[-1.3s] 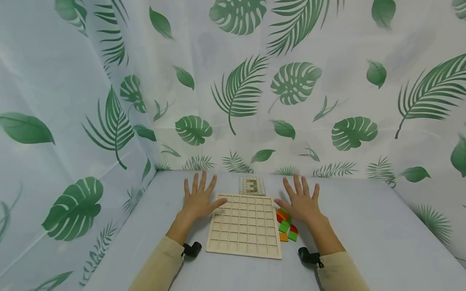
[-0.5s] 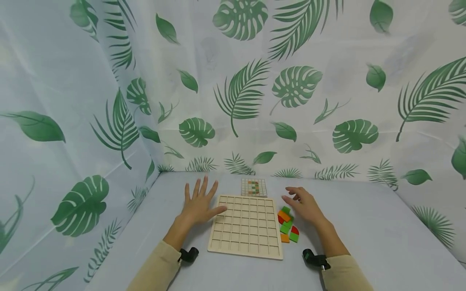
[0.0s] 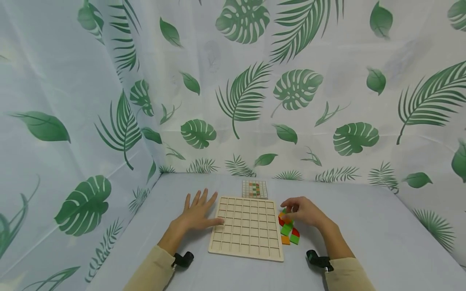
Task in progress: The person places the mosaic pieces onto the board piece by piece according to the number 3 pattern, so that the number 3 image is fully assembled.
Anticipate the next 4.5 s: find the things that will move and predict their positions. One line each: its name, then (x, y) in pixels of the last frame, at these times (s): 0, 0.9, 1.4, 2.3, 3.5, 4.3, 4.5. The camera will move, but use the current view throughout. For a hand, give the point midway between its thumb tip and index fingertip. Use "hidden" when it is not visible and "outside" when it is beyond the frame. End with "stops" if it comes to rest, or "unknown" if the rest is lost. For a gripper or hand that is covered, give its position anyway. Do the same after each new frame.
orange square tile: (287, 220) (287, 218) (287, 215) (273, 194) (239, 201) (240, 206) (240, 207)
left hand: (228, 206) (226, 223) stops
right hand: (288, 212) (292, 218) (292, 216) (278, 194) (246, 201) (247, 206) (247, 207)

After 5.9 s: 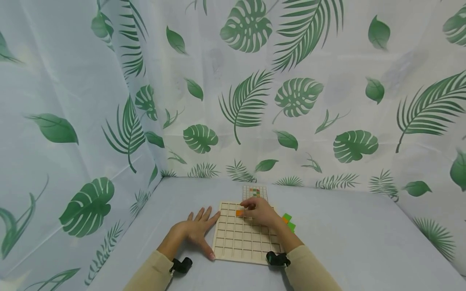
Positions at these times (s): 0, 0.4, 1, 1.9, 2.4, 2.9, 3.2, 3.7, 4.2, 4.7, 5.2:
green square tile: (287, 217) (287, 217) (287, 217) (287, 217) (287, 217) (287, 217) (288, 216) (287, 215) (287, 214) (287, 210) (289, 202)
right hand: (249, 208) (258, 198) (279, 192) (288, 202) (291, 206) (291, 210) (291, 213) (292, 213) (293, 214) (293, 209) (294, 202)

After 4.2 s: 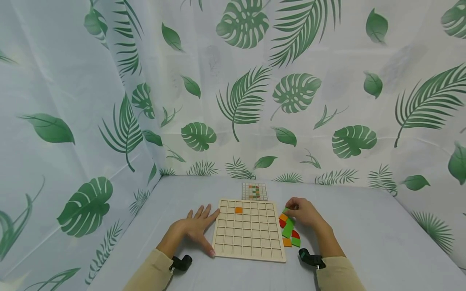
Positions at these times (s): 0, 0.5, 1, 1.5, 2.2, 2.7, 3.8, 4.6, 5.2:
green square tile: (286, 211) (286, 206) (288, 199) (278, 198) (261, 197) (255, 199) (248, 208) stops
right hand: (292, 210) (292, 206) (293, 198) (284, 198) (268, 197) (261, 200) (255, 207) stops

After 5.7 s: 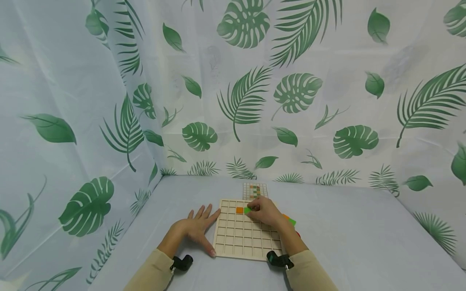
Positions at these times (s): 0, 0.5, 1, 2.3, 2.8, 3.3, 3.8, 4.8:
red quarter-circle tile: (283, 224) (283, 224) (283, 224) (283, 224) (283, 224) (283, 223) (283, 222) (283, 208)
right hand: (255, 210) (256, 206) (261, 202) (284, 202) (286, 213) (289, 221) (289, 224) (286, 210)

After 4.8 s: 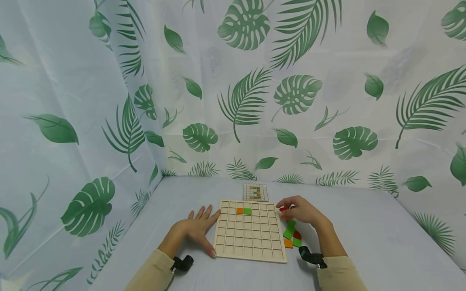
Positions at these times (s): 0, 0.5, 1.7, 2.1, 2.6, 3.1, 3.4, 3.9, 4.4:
red quarter-circle tile: (283, 209) (283, 204) (270, 203) (265, 205) (260, 206) (256, 208) (256, 209) stops
right hand: (286, 210) (287, 206) (275, 202) (271, 204) (267, 204) (262, 206) (262, 207) stops

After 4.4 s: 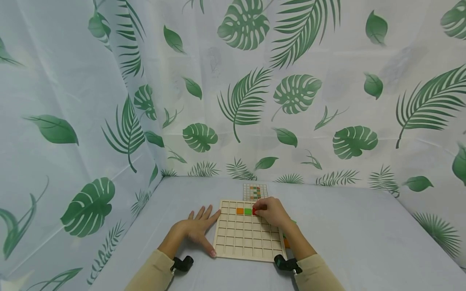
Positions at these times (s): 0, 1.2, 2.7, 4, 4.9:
right hand: (261, 210) (261, 211) (273, 200) (291, 208) (295, 217)

